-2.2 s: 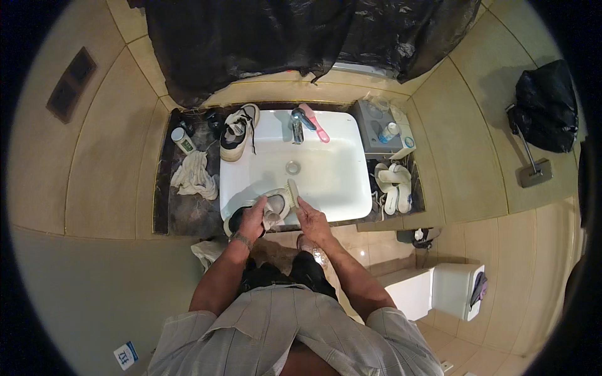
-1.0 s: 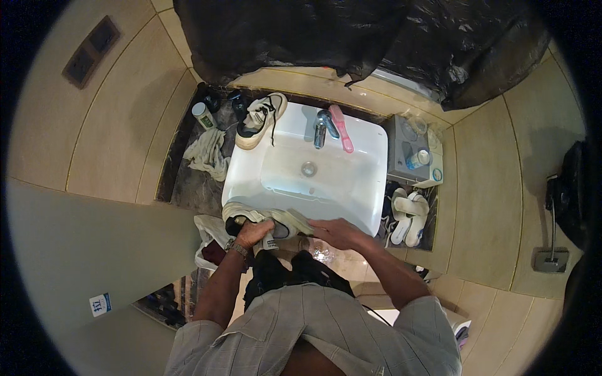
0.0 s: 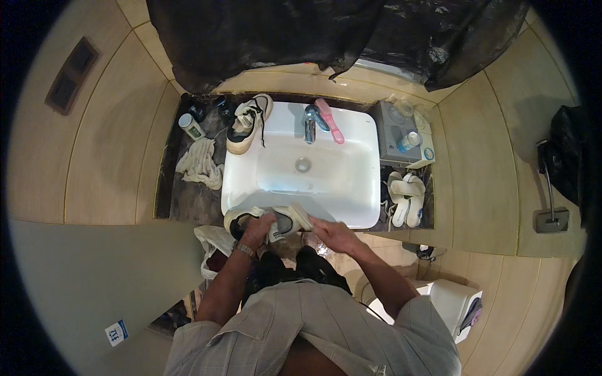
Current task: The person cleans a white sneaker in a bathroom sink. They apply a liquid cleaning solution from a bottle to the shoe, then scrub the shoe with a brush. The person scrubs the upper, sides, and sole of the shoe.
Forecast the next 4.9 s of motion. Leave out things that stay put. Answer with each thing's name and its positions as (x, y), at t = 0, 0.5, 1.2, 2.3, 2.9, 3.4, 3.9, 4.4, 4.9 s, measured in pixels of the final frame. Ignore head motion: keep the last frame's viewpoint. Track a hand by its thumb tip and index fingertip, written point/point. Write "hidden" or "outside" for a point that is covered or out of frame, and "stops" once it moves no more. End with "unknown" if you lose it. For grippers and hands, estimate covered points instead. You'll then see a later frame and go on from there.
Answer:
white sneaker with black lining: (266, 223) (263, 221) (263, 213) (257, 213) (260, 209) (265, 207) (269, 204) stops
cream scrubbing brush: (303, 217) (300, 213) (299, 219) (289, 200) (284, 203) (275, 207) (278, 203) (272, 205) (286, 200)
left hand: (272, 217)/(275, 219) (271, 215)/(273, 215) (269, 200)/(270, 201) (261, 201)/(269, 200) (271, 194)/(273, 199) (263, 190)/(269, 193) (268, 195)/(272, 196) (270, 198)/(273, 198) (273, 200)/(277, 200)
right hand: (314, 229)/(309, 216) (308, 229)/(308, 215) (299, 237)/(305, 222) (289, 217)/(294, 204) (288, 222)/(291, 206) (278, 223)/(281, 206) (281, 222)/(281, 205) (281, 221)/(281, 205) (291, 220)/(291, 205)

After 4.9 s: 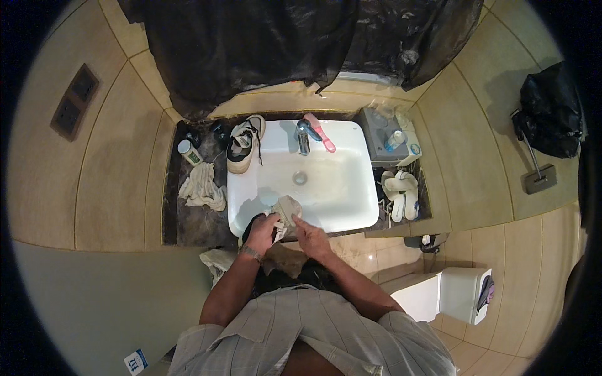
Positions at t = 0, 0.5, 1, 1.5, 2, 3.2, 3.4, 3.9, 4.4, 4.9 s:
cream scrubbing brush: (290, 211) (305, 189) (292, 184) (297, 183) (292, 193) (295, 216) (287, 210) (288, 212) (286, 210) (285, 207)
right hand: (297, 230)/(295, 215) (295, 208)/(307, 202) (294, 207)/(300, 204) (296, 204)/(302, 204) (305, 212)/(307, 195) (309, 235)/(302, 217) (300, 226)/(293, 209) (298, 228)/(294, 214) (298, 226)/(292, 212) (297, 224)/(291, 209)

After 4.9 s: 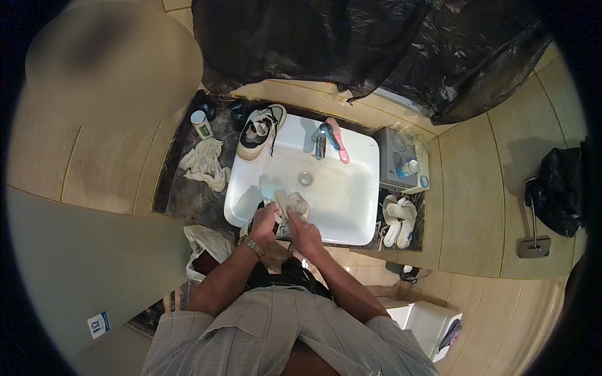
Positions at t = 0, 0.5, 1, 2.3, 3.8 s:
cream scrubbing brush: (284, 205) (286, 206) (290, 216) (310, 190) (310, 191)
right hand: (292, 225)/(290, 208) (294, 224)/(292, 208) (293, 237)/(294, 220) (306, 207)/(312, 192) (309, 213)/(312, 199)

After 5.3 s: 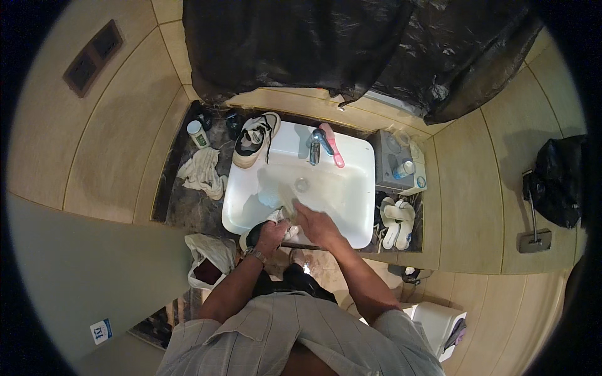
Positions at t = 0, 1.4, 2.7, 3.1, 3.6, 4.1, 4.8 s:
white sneaker with black lining: (269, 230) (276, 222) (269, 217) (262, 220) stops
cream scrubbing brush: (289, 199) (294, 225) (294, 201) (284, 213) (280, 213) (277, 209) (277, 206)
left hand: (286, 227)/(288, 223) (271, 205)/(279, 208) (262, 199)/(273, 203) (269, 208)/(267, 208) (262, 202)/(263, 201) (254, 201)/(259, 200) (265, 205)/(269, 208)
right hand: (298, 219)/(295, 203) (297, 247)/(299, 229) (293, 219)/(298, 204) (286, 231)/(290, 215) (285, 230)/(287, 216) (280, 226)/(282, 209) (280, 227)/(280, 215)

